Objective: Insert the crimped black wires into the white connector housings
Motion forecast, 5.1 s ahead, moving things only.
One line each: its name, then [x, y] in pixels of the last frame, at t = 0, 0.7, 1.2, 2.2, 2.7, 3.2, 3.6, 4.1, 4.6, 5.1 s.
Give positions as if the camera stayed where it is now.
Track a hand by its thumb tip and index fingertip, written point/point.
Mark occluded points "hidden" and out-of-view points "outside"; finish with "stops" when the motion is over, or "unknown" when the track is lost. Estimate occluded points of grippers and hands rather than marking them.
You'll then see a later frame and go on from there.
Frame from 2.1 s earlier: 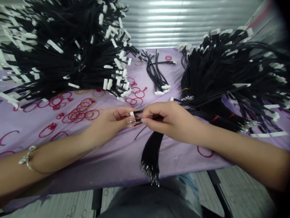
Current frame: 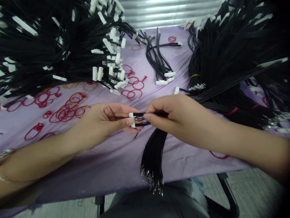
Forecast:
black wire harness with white connectors: [206, 95] [205, 96] [205, 96] [204, 97] [210, 96] [174, 106] [210, 93] [210, 95] stops
left hand: [139, 121]/[142, 114] [138, 121]/[141, 113] [138, 121]/[141, 113] [139, 125]/[146, 117] [142, 125]/[146, 119] [137, 115]/[140, 110] [136, 114]/[137, 105] [136, 117]/[136, 111] [137, 118]/[135, 111] [134, 113]/[134, 106]
right hand: [146, 117]/[150, 125] [147, 122]/[155, 130] [148, 122]/[152, 131] [141, 122]/[148, 131] [143, 122]/[143, 122] [163, 84]/[161, 81] [147, 120]/[133, 107] [147, 112]/[145, 117] [145, 116]/[146, 123] [142, 119]/[142, 122]

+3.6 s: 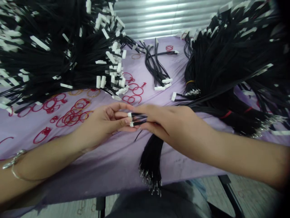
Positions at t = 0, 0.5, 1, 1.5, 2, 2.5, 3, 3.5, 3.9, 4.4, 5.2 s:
black wire harness with white connectors: [202, 99] [202, 101] [200, 102] [200, 102] [198, 102] [200, 100] [198, 101] [195, 102] [199, 102] [198, 101] [196, 100]
right hand: [146, 124]/[133, 112] [146, 117]/[144, 121] [144, 120]/[145, 127] [141, 123]/[142, 126] [144, 116]/[145, 119] [144, 118]/[147, 123] [142, 116]/[142, 118] [143, 143]/[144, 149] [142, 119]/[145, 123] [141, 118]/[142, 120] [145, 135]/[142, 138]

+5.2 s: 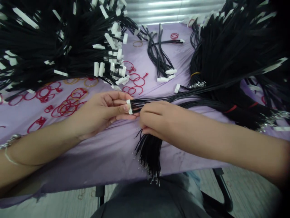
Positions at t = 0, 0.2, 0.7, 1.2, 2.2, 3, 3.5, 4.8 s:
left hand: [134, 108]/[134, 100] [134, 108]/[133, 101] [136, 109]/[134, 102] [137, 110]/[133, 102] [137, 111]/[134, 104] [138, 111]/[134, 105] [135, 108]/[134, 99] [140, 112]/[138, 116]
right hand: [145, 127]/[142, 130] [146, 125]/[138, 126] [144, 112]/[145, 116] [145, 113]/[146, 114] [144, 114]/[146, 118] [142, 113]/[144, 118] [140, 112]/[136, 112] [138, 131]/[140, 137]

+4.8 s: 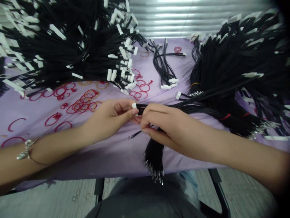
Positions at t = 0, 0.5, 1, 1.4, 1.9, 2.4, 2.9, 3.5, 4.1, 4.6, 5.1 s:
black wire harness with white connectors: [202, 97] [199, 91] [196, 92] [196, 95] [199, 94] stops
crimped black wire: [141, 130] [150, 112] [150, 116] [149, 120] [152, 115] [151, 116] stops
left hand: [147, 113]/[144, 116] [142, 113]/[145, 116] [143, 115]/[146, 120] [146, 116]/[146, 120] [141, 116]/[143, 121] stops
right hand: [144, 129]/[145, 134] [155, 114]/[157, 120] [158, 117]/[159, 124] [154, 120]/[158, 128] [156, 118]/[160, 125] [155, 118]/[158, 123] stops

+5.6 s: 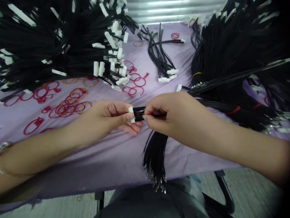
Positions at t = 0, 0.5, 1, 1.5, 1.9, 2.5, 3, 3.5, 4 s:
crimped black wire: hidden hidden hidden hidden [140, 128] [147, 108] [147, 111] [144, 112] [142, 114]
left hand: [138, 118]/[141, 121] [138, 115]/[140, 117] [136, 109]/[133, 105] [136, 109]/[134, 108] [137, 111]/[137, 111] [135, 114]/[141, 116] [136, 115]/[140, 118] [137, 117]/[140, 118] [138, 119]/[142, 121]
right hand: [150, 117]/[152, 124] [146, 113]/[147, 118] unknown

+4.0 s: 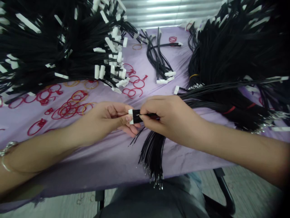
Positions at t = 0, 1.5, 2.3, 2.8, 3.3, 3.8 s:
black wire harness with white connectors: [204, 91] [206, 93] [200, 92] [210, 91] [209, 90] [204, 90]
left hand: [137, 119]/[141, 121] [137, 119]/[133, 114] [127, 106]/[127, 101] [134, 115]/[131, 114] stops
right hand: [143, 116]/[147, 122] [146, 113]/[150, 120] [144, 130]/[144, 133] [153, 109]/[152, 115] [151, 108]/[150, 113] [145, 111]/[147, 117]

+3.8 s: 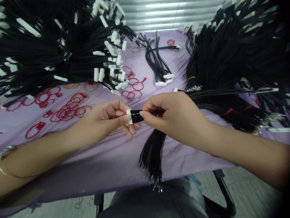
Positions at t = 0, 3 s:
left hand: [133, 119]/[131, 117] [139, 169]/[160, 141]
right hand: [145, 113]/[146, 119] [173, 50]/[177, 36]

